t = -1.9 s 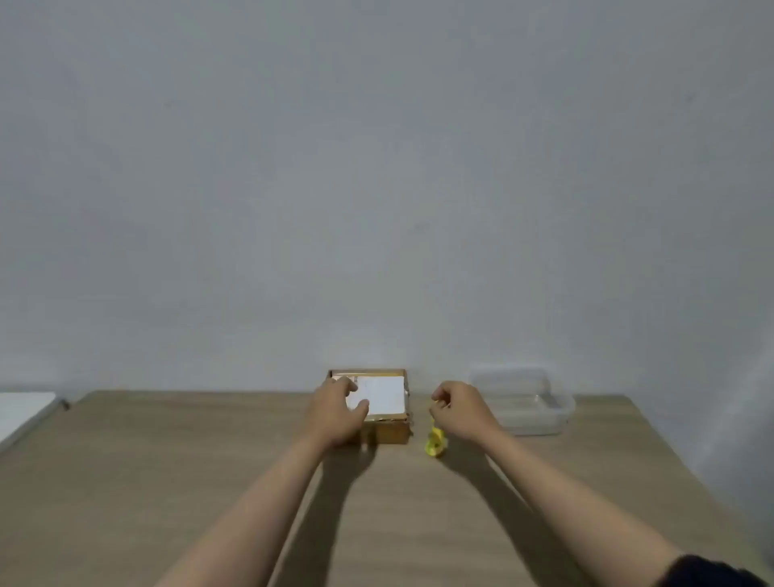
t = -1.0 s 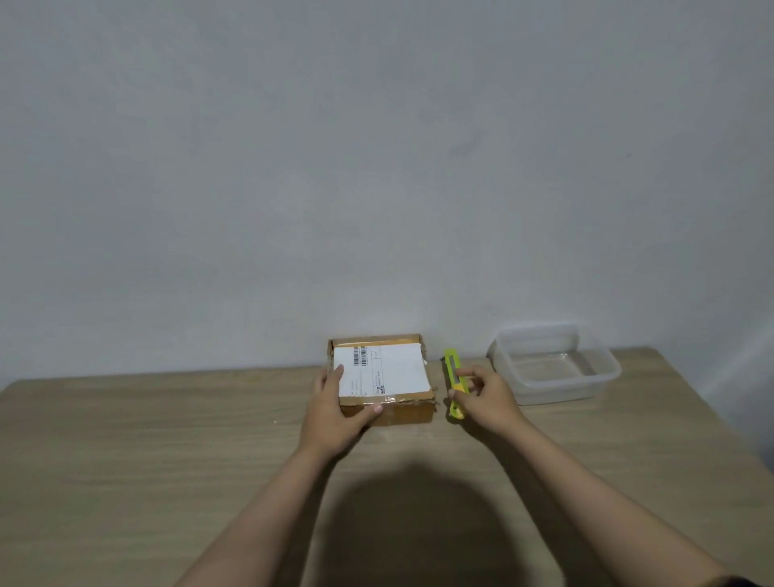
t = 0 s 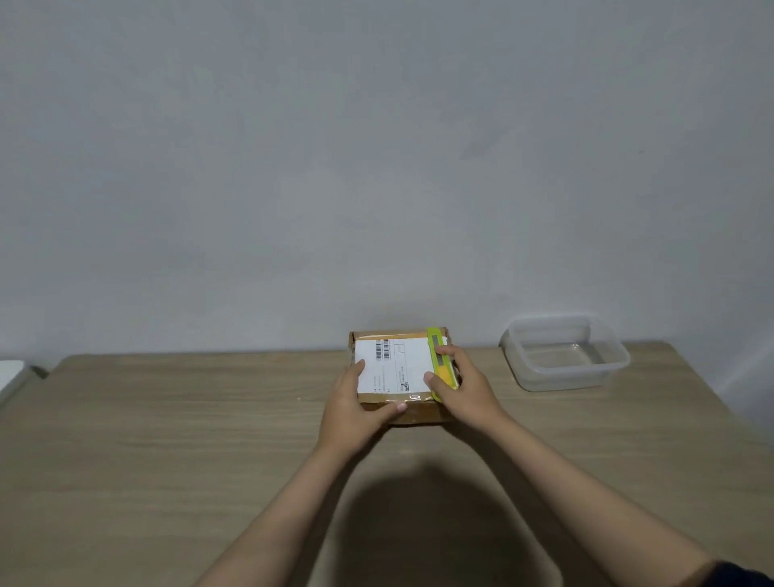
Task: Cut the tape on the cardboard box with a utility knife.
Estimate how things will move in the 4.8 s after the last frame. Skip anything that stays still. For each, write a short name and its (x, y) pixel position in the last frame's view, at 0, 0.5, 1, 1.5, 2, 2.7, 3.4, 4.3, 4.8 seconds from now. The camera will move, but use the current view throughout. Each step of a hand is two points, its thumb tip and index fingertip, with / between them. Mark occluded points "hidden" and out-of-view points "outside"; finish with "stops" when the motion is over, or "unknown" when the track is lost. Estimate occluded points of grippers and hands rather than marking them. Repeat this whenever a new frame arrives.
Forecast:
cardboard box with white label: (402, 375) (423, 500) (428, 509) (429, 510) (427, 509) (422, 507) (424, 506) (429, 530) (438, 559)
yellow-green utility knife: (441, 362) (472, 488) (506, 493) (522, 499) (520, 519) (508, 512) (536, 571) (550, 564) (543, 568)
left hand: (403, 404)/(363, 359) (431, 552)/(377, 476) (431, 568)/(374, 482) (428, 570)/(374, 482) (425, 568)/(372, 481) (427, 565)/(375, 480) (425, 552)/(370, 479) (408, 575)/(386, 490) outside/(398, 509)
right hand: (427, 374)/(434, 351) (455, 506)/(463, 471) (504, 524)/(493, 482) (528, 515)/(513, 479) (530, 533)/(512, 501) (518, 534)/(500, 506) outside/(525, 546) (556, 578)/(540, 533) (549, 584)/(540, 545)

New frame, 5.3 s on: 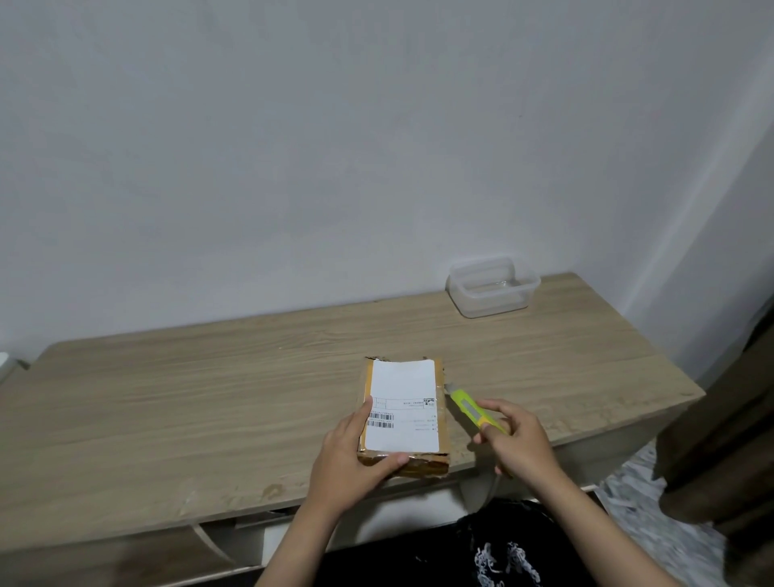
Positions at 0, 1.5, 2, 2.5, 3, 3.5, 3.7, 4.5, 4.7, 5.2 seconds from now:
cardboard box with white label: (404, 415) (413, 416) (408, 406) (402, 400) (400, 399) (399, 400) (398, 400) (400, 400) (397, 400) (385, 393)
yellow-green utility knife: (476, 413) (506, 433) (504, 437) (479, 404) (458, 386) (453, 385) (454, 390) (489, 400) (490, 396) (482, 397)
left hand: (406, 456)/(373, 397) (407, 435)/(383, 409) (383, 421)/(367, 375) (396, 428)/(357, 370) (402, 428)/(350, 383) (403, 425)/(351, 383) (403, 425)/(350, 383) (402, 427)/(352, 383) (392, 427)/(349, 381) (361, 410)/(338, 388)
right hand: (485, 424)/(474, 400) (516, 445)/(504, 420) (515, 451)/(503, 425) (484, 418)/(472, 392) (466, 401)/(454, 374) (465, 399)/(455, 387) (466, 407)/(455, 395) (488, 404)/(483, 391) (494, 405)/(483, 384) (486, 403)/(478, 369)

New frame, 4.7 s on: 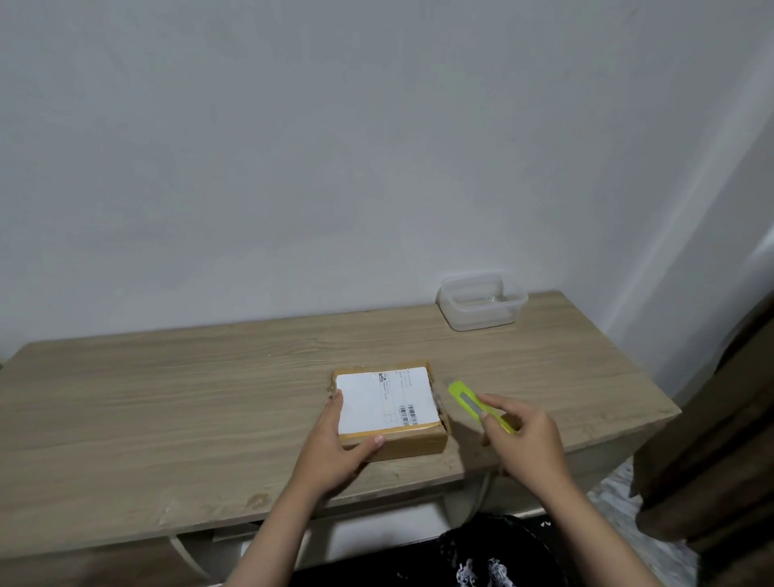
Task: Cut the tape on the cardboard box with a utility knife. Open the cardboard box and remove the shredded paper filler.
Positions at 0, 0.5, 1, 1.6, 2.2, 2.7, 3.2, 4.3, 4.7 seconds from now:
cardboard box with white label: (387, 410) (375, 403) (362, 395) (333, 369) (350, 365) (355, 375) (377, 416) stops
yellow-green utility knife: (480, 408) (471, 409) (444, 390) (414, 343) (413, 323) stops
white shredded paper: hidden hidden hidden hidden hidden hidden (371, 413) (371, 413) (383, 401)
left hand: (381, 437)/(339, 390) (350, 419)/(328, 396) (400, 434)/(390, 405) (349, 382)/(295, 376) (352, 392)/(305, 357) (353, 403)/(309, 369) (368, 451)/(323, 388) (366, 452)/(326, 387) (384, 425)/(368, 376)
right hand: (483, 416)/(473, 396) (476, 415)/(468, 381) (448, 397)/(444, 369) (409, 354)/(414, 335) (413, 329)/(415, 324) (397, 387)/(394, 361) (413, 378)/(418, 366) (390, 384)/(401, 343) (385, 428)/(377, 375)

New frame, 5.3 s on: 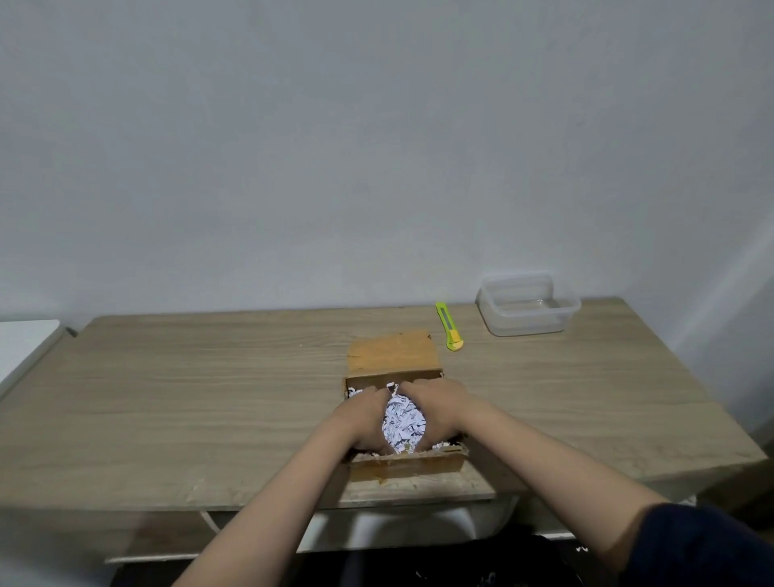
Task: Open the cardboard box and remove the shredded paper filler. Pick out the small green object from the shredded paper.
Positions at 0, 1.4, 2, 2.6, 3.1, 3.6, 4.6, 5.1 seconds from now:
white shredded paper: (403, 421) (411, 361) (561, 329) (609, 388) (614, 388) (621, 396) (607, 388) (597, 395)
left hand: (391, 451)/(387, 402) (400, 395)/(400, 338) (544, 364)/(537, 310) (602, 407)/(586, 366) (611, 402)/(579, 340) (624, 399)/(600, 369) (633, 424)/(617, 386) (610, 441)/(588, 408)
right hand: (414, 449)/(405, 395) (416, 390)/(409, 340) (563, 359)/(553, 314) (620, 413)/(598, 372) (629, 408)/(598, 342) (637, 372)/(628, 374) (639, 394)/(624, 391) (639, 415)/(629, 414)

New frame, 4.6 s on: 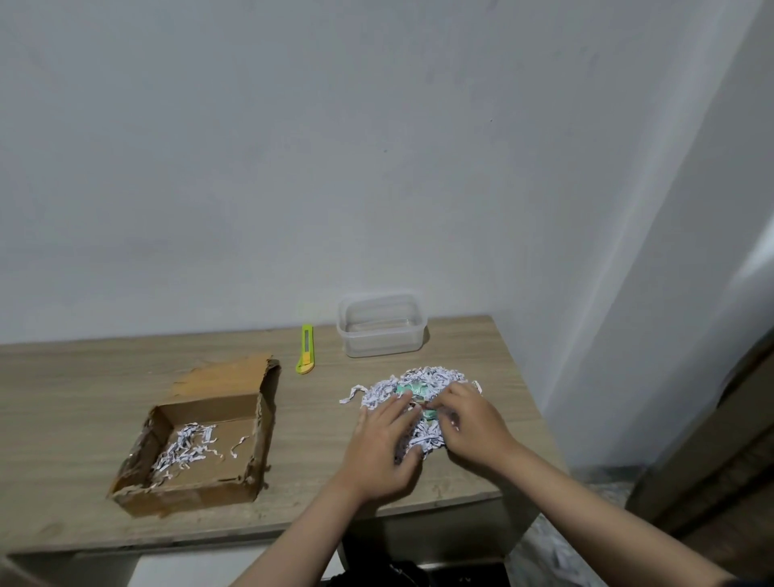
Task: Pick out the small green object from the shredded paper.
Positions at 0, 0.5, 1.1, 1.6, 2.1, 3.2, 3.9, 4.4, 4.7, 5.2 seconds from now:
white shredded paper: (417, 408) (416, 415) (413, 414) (407, 420) stops
slim green object on wooden strip: (429, 414) (429, 414) (413, 418) (410, 421) (410, 402) (465, 338) (466, 349) stops
left hand: (421, 445)/(422, 406) (398, 463)/(399, 429) (397, 445)/(398, 420) (388, 462)/(391, 452) (384, 463)/(383, 453) (400, 457)/(389, 413) (398, 457)/(390, 417) (408, 449)/(396, 403) (416, 404)/(419, 386) (395, 405)/(388, 391)
right hand: (441, 413)/(428, 410) (444, 434)/(442, 434) (413, 414)/(406, 408) (407, 415)/(406, 416) (406, 406)/(402, 384) (448, 345)/(458, 333) (465, 354)/(472, 343) (408, 399)/(406, 393) (421, 397)/(419, 387) (440, 402)/(444, 391)

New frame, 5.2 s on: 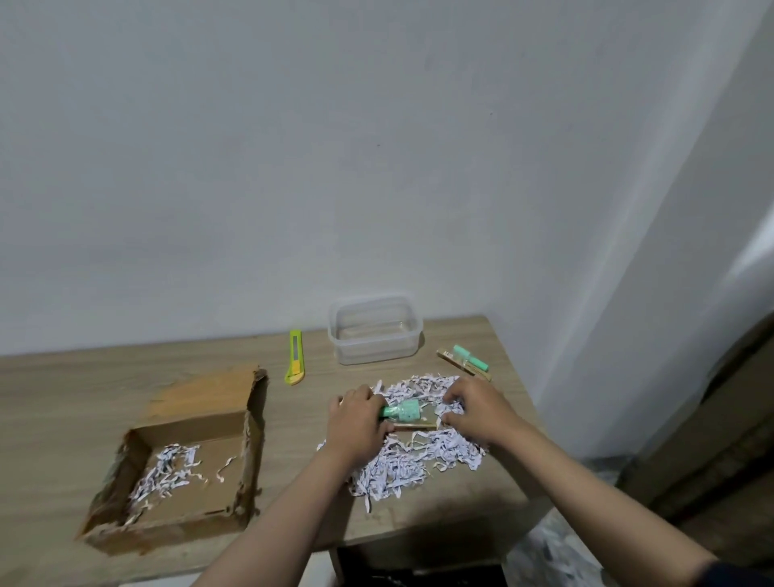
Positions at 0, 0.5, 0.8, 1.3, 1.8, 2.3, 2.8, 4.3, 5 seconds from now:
white shredded paper: (405, 437) (405, 440) (404, 441) (407, 439) (408, 442) (397, 456) (404, 447) (417, 434) (417, 434)
bottle-shaped green object on wooden strip: (405, 414) (392, 417) (391, 416) (391, 421) (389, 421) (403, 411) (409, 387) (462, 340) (471, 342)
left hand: (394, 418)/(385, 403) (379, 434)/(372, 409) (372, 438)/(365, 416) (369, 433)/(362, 420) (376, 417)/(363, 410) (352, 414)/(357, 416) (380, 406)/(379, 386) (382, 453)/(330, 407) (390, 464)/(333, 416)
right hand: (440, 414)/(444, 402) (424, 422)/(413, 411) (425, 420)/(416, 412) (403, 441)/(401, 406) (402, 423)/(392, 399) (414, 420)/(408, 396) (409, 406)/(417, 378) (465, 358)/(471, 331) (476, 348)/(482, 336)

